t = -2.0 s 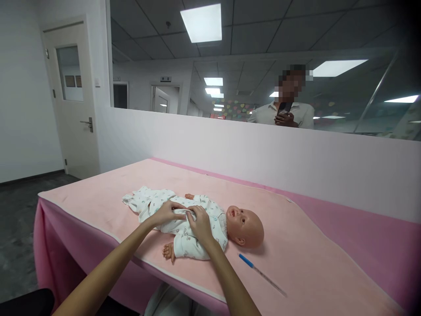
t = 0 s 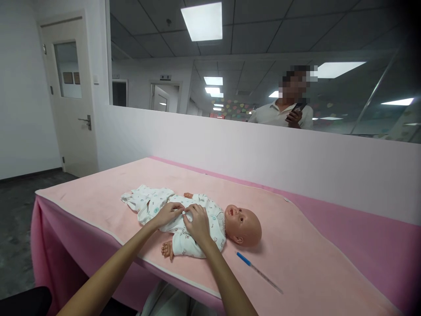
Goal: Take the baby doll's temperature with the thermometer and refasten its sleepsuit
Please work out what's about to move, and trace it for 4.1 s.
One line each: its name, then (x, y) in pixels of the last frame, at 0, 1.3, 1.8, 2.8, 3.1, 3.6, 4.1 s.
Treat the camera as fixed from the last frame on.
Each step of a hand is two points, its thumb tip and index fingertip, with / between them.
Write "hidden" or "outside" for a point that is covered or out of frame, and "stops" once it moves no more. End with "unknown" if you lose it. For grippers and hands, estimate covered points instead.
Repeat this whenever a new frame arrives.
clear thermometer with blue cap: (259, 272) (251, 246) (218, 198) (218, 193) (219, 196) (217, 188) (300, 192)
left hand: (185, 208)/(187, 213) (188, 198)/(190, 199) (204, 198)/(206, 193) (197, 201)/(199, 196) (192, 205)/(194, 208) (190, 207)/(193, 210) (190, 208)/(193, 210)
right hand: (186, 214)/(185, 213) (259, 251)/(256, 258) (230, 199)/(227, 200) (220, 186)/(215, 193) (238, 173)/(230, 192) (226, 173)/(223, 187) (272, 166)/(255, 187)

